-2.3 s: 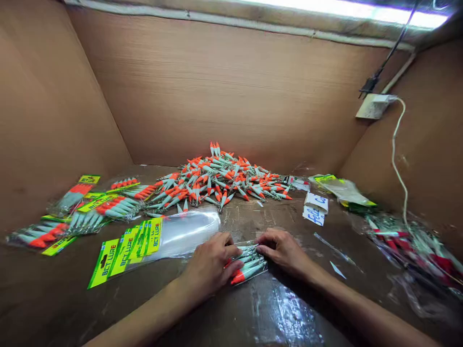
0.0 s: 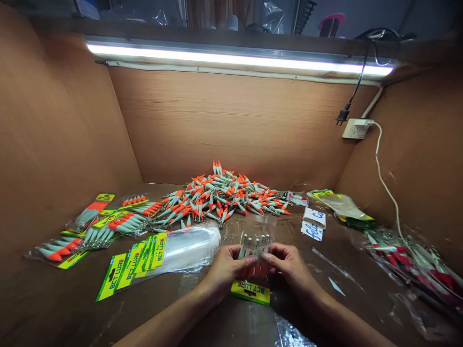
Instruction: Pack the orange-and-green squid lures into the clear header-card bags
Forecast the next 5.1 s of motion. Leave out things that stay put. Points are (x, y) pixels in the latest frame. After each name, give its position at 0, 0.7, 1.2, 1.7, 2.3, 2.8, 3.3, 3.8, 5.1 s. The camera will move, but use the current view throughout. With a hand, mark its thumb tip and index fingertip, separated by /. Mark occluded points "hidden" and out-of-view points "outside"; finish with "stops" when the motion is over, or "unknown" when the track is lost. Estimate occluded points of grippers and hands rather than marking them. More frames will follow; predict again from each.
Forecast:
clear header-card bag of squid lures: (253, 265) (254, 271) (254, 277) (252, 281) (254, 281) (250, 281) (255, 282) (253, 282) (253, 286)
left hand: (258, 256)/(257, 260) (264, 266)/(260, 263) (268, 277)/(261, 275) (271, 275)/(258, 275) (269, 278)/(262, 275) (268, 273)/(257, 272) (268, 275)/(264, 274) (266, 271)/(261, 270) (268, 282)/(262, 268)
right hand: (263, 254)/(262, 260) (274, 243)/(268, 239) (272, 248)/(270, 251) (273, 252)/(271, 254) (273, 248)/(271, 252) (271, 250)/(271, 256) (272, 249)/(268, 249) (271, 251)/(273, 257) (270, 258)/(265, 258)

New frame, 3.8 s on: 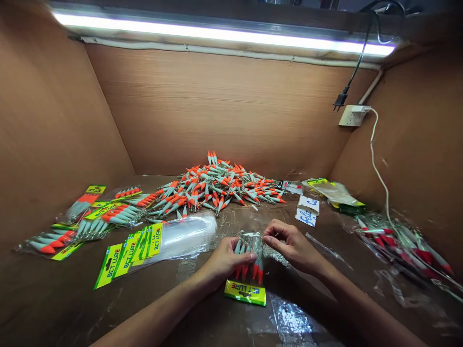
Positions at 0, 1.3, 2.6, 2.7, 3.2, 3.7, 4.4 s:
clear header-card bag of squid lures: (248, 265) (248, 270) (250, 277) (250, 276) (248, 278) (246, 281) (240, 252)
left hand: (260, 255)/(256, 254) (263, 265)/(257, 252) (249, 235)/(249, 239) (248, 235)/(249, 234) (239, 233)/(242, 244) (239, 235)/(245, 238) (231, 219)/(233, 215)
right hand: (265, 237)/(267, 242) (264, 243)/(259, 243) (263, 238)/(261, 213) (262, 237)/(259, 215) (239, 231)/(236, 234) (242, 229)/(240, 234) (312, 190)/(307, 190)

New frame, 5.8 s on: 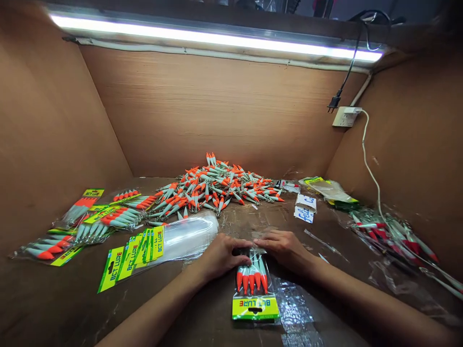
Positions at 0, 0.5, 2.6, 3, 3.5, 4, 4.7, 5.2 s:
clear header-card bag of squid lures: (252, 279) (88, 226) stops
white card sleeve with blue lettering: (305, 208) (305, 208) (305, 208) (298, 207) (270, 238) (251, 250) (246, 252) (245, 246)
orange-and-green squid lure: hidden hidden hidden hidden hidden hidden (256, 189) (257, 249)
left hand: (253, 261)/(258, 243) (243, 260)/(245, 228) (182, 227)/(179, 226) (225, 240)/(232, 218) (236, 264)/(249, 224) (247, 288)/(247, 225) (243, 279)/(243, 229) (244, 270)/(243, 224)
right hand: (265, 248)/(253, 245) (270, 239)/(263, 236) (293, 211)/(293, 197) (309, 204)/(302, 199) (278, 225)/(264, 218) unknown

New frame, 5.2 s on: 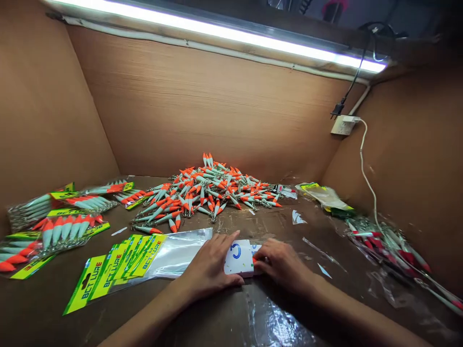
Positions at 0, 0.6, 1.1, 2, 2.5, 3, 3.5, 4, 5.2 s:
orange-and-green squid lure: hidden (274, 203) (274, 214) (256, 260) stops
orange-and-green squid lure: hidden hidden hidden hidden (241, 199) (255, 247) (257, 253) stops
orange-and-green squid lure: hidden hidden hidden hidden hidden hidden hidden (274, 188) (253, 244)
right hand: (259, 263)/(257, 263) (279, 206)/(275, 204) (283, 217)/(279, 216) (250, 223)/(250, 227) (242, 204)/(242, 205) (262, 248)/(261, 249) (263, 228)/(257, 229) (280, 192)/(279, 192) (250, 247)/(248, 247)

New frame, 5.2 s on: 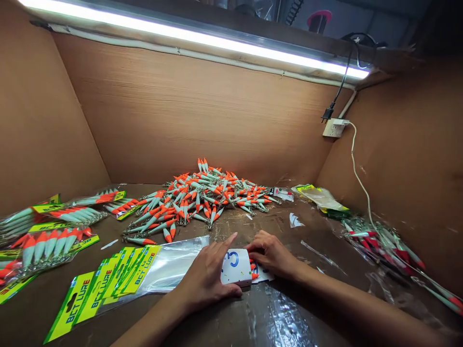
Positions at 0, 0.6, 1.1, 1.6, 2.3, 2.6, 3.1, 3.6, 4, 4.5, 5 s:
white card sleeve with blue lettering: (243, 266) (245, 266) (244, 263) (250, 254) (247, 263) (249, 265) (240, 270) (259, 252) (259, 246) (266, 254) (263, 261)
orange-and-green squid lure: (254, 277) (254, 277) (254, 277) (254, 277) (254, 277) (254, 277) hidden hidden hidden (260, 240) (254, 248)
orange-and-green squid lure: (253, 267) (253, 267) (253, 267) (253, 267) (253, 267) (253, 267) hidden hidden hidden (260, 248) (256, 256)
orange-and-green squid lure: (252, 260) (252, 260) (252, 260) (252, 260) (252, 260) (252, 260) hidden hidden hidden (260, 255) (257, 263)
orange-and-green squid lure: (250, 253) (258, 253) (258, 253) (258, 253) (258, 253) (258, 253) hidden hidden hidden (261, 261) (259, 271)
orange-and-green squid lure: hidden (265, 193) (275, 189) (274, 236) (254, 249) (256, 254) hidden hidden hidden (262, 266) (261, 277)
clear bag with yellow-green header card: (169, 266) (169, 266) (169, 266) (169, 266) (169, 266) (169, 266) (184, 271) (192, 272) (213, 285) (210, 271) (214, 274)
left hand: (240, 294)/(237, 235) (239, 298)/(237, 235) (233, 288)/(237, 233) (234, 277)/(236, 228) (238, 288)/(240, 241) (243, 294)/(245, 253) (189, 267)/(192, 248) (199, 240)/(198, 245) (222, 254)/(223, 257) (217, 253)/(219, 253) (220, 262)/(223, 250)
right hand: (248, 255)/(246, 255) (263, 197)/(262, 198) (279, 186)/(277, 182) (282, 236)/(280, 235) (255, 250)/(255, 250) (255, 253)/(251, 250) (251, 299)/(230, 249) (264, 251)/(253, 246) (253, 261)/(251, 240) (290, 270)/(266, 234) (290, 275)/(263, 243)

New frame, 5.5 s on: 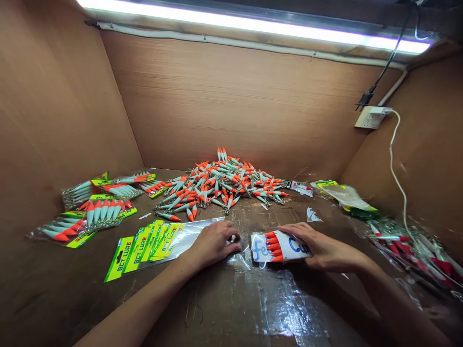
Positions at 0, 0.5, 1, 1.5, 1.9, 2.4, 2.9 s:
white card sleeve with blue lettering: (281, 246) (272, 252) (274, 252) (269, 251) (263, 250) (260, 246) (263, 245)
orange-and-green squid lure: (271, 234) (263, 240) (261, 239) (257, 238) (254, 237) stops
orange-and-green squid lure: (272, 241) (264, 246) (261, 245) (257, 244) (253, 243) stops
orange-and-green squid lure: (274, 247) (266, 252) (262, 251) (257, 249) (254, 249) stops
orange-and-green squid lure: (276, 253) (267, 258) (263, 256) (258, 254) (255, 254) (254, 252) (258, 252)
orange-and-green squid lure: (278, 259) (267, 265) (264, 264) (257, 261) (253, 261) (253, 257) (254, 256)
clear bag with yellow-green header card: (233, 254) (234, 252) (225, 250) (225, 250) (230, 249) (237, 246) (239, 243)
left hand: (240, 247)/(239, 239) (247, 255)/(245, 243) (255, 258)/(250, 249) (261, 270)/(255, 235) (260, 277)/(255, 230) (252, 270)/(248, 230) (258, 263)/(252, 226)
right hand: (305, 262)/(278, 229) (299, 269)/(271, 234) (297, 274)/(269, 236) (289, 274)/(268, 229) (283, 272)/(262, 242) (280, 266)/(267, 245) (279, 267)/(266, 242)

